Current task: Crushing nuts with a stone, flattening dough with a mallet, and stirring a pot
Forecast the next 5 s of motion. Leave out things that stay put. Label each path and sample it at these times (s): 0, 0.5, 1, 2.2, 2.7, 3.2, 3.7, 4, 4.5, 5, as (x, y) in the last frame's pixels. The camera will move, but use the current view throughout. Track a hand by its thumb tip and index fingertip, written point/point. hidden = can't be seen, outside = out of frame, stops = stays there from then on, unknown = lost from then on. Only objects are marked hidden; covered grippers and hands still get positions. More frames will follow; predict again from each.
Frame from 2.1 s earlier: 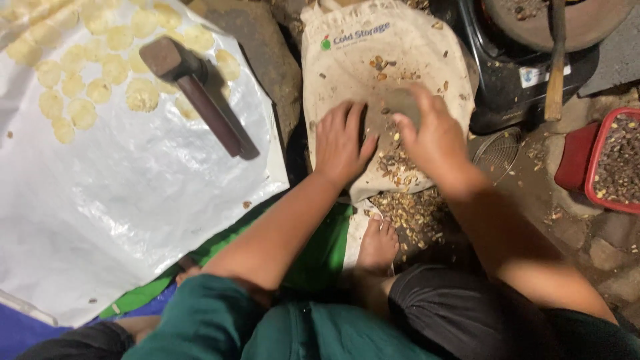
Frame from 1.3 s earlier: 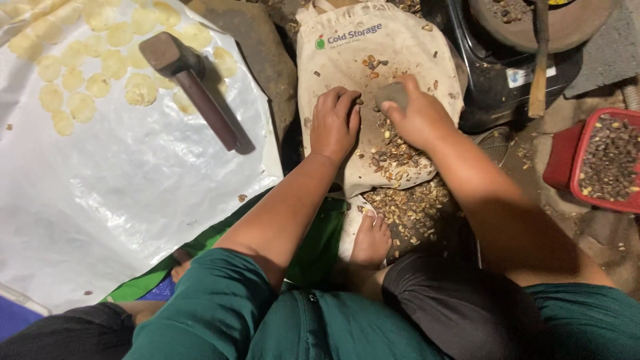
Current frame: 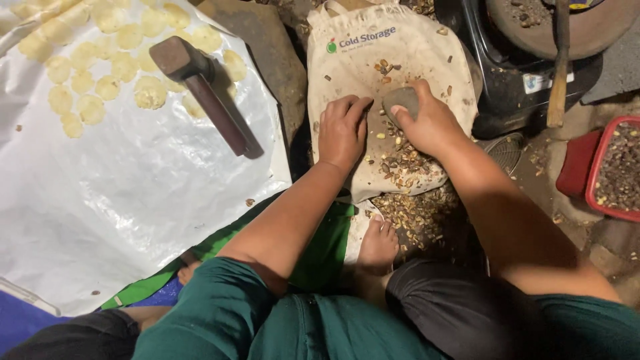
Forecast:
round grey stone: (401, 103) (392, 108) (389, 105) (399, 119) (392, 106) (387, 102) (382, 99) (387, 107) (380, 102) (379, 105)
left hand: (365, 116)/(370, 101) (374, 118)/(366, 112) (365, 120)/(367, 115) (376, 119)/(369, 113) (361, 121)/(359, 112) (366, 121)/(362, 104) (362, 113)/(355, 112) (348, 117)/(347, 108) (347, 122)/(348, 117) (358, 128)/(357, 120)
right hand: (395, 113)/(409, 91) (390, 118)/(398, 88) (385, 117)/(393, 93) (397, 129)/(406, 104) (384, 118)/(395, 93) (384, 114)/(392, 85) (377, 106)/(389, 85) (384, 119)/(389, 92) (378, 114)/(383, 90) (377, 116)/(382, 91)

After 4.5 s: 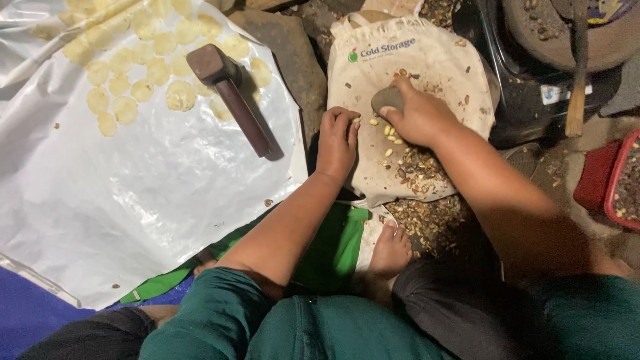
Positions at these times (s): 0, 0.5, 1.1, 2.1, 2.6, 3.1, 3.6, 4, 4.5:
round grey stone: (388, 101) (386, 103) (380, 99) (427, 74) stops
handful of pale shelled nuts: (389, 135) (389, 135) (389, 135) (389, 135) (389, 135) (389, 135) (389, 135) (401, 110) (455, 135)
left hand: (355, 120)/(357, 115) (366, 126)/(366, 118) (369, 120)/(356, 112) (339, 144)/(352, 146) (356, 127)/(355, 126) (429, 307)/(463, 268) (384, 213)/(382, 206) (383, 131)/(384, 111) (397, 114)/(402, 106)
right hand: (387, 113)/(392, 89) (385, 115)/(391, 91) (382, 107)/(381, 85) (374, 118)/(374, 111) (364, 146)/(364, 134) (546, 32)/(542, 24) (411, 143)/(418, 136) (392, 137)/(391, 130) (444, 132)/(439, 122)

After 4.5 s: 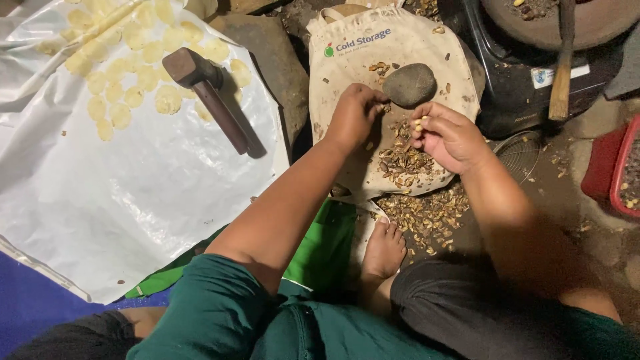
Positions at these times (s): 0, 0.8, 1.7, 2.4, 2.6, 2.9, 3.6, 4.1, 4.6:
mallet with dark handle: (206, 93) (206, 93) (206, 93) (165, 87) (117, 85) (175, 97) (176, 105) (193, 97) (162, 100)
handful of pale shelled nuts: (419, 125) (361, 143) hidden (155, 126) (154, 118) hidden hidden hidden (141, 135)
left hand: (378, 109)/(382, 100) (351, 120)/(369, 120) (187, 121)/(189, 117) (187, 119)/(184, 117) (193, 121)/(178, 109) (174, 124)/(172, 121) (171, 121)/(166, 122) (183, 124)/(173, 125) (174, 127)/(167, 127)
right hand: (420, 124)/(415, 114) (382, 141)/(375, 139) (226, 105)/(257, 82) (166, 103)/(192, 96) (127, 95)/(147, 111) (172, 110)/(199, 91) (183, 118)/(195, 107) (193, 111)/(210, 88) (163, 116)/(190, 106)

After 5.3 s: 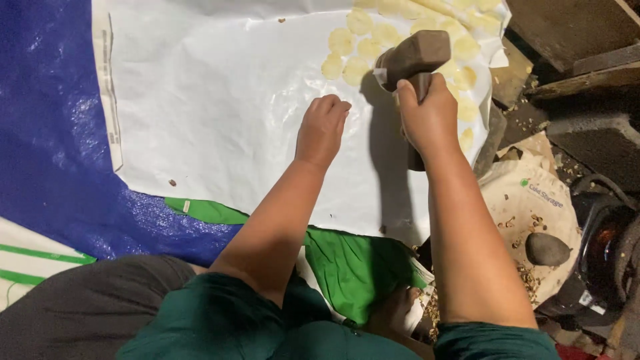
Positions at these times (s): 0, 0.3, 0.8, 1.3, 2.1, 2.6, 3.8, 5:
mallet with dark handle: (417, 80) (406, 91) (405, 104) (401, 107) (411, 108) (432, 105) (414, 88) (411, 66)
left hand: (344, 112)/(347, 109) (354, 101)/(359, 82) (358, 130)/(358, 111) (350, 99)/(351, 96) (360, 112)/(361, 110) (350, 106)/(361, 84) (334, 83)/(336, 83) (324, 106)/(323, 64)
right hand: (396, 85)/(415, 92) (384, 95)/(403, 104) (391, 115)/(419, 108) (390, 118)/(417, 110) (399, 116)/(418, 115) (409, 119)/(428, 106) (401, 95)/(412, 101) (388, 75)/(403, 84)

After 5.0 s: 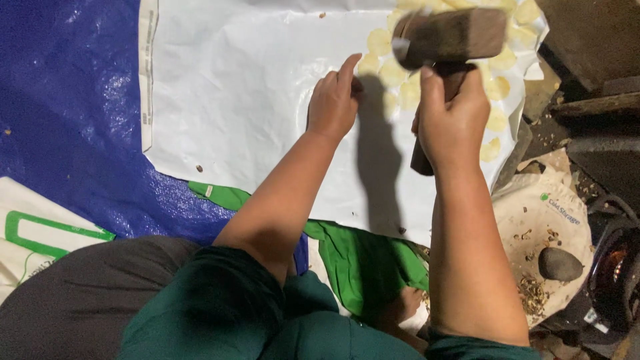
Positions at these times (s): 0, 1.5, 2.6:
mallet with dark handle: (447, 65) (376, 108) (386, 174)
left hand: (346, 98)/(352, 55) (329, 101)/(336, 68) (341, 16)/(337, 24)
right hand: (423, 72)/(435, 82) (370, 124)/(390, 122) (379, 190)/(400, 179)

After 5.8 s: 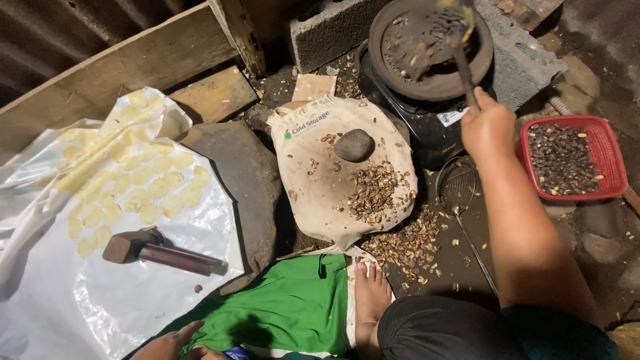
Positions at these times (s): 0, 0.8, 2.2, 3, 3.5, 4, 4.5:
slotted spatula with wooden handle: (461, 60) (456, 63) (427, 86) (449, 108) (449, 108) (439, 99) (430, 104)
pile of cracked nut shells: (375, 192) (375, 192) (375, 192) (375, 192) (393, 193) (378, 207) (378, 207)
left hand: (202, 351)/(201, 323) (200, 347)/(200, 318) (204, 352)/(202, 323) (302, 227)/(307, 203) (389, 227)/(393, 199) (340, 191)/(322, 166) (342, 190)/(326, 168)
right hand: (476, 114)/(482, 93) (466, 115)/(471, 95) (454, 126)/(457, 122) unknown

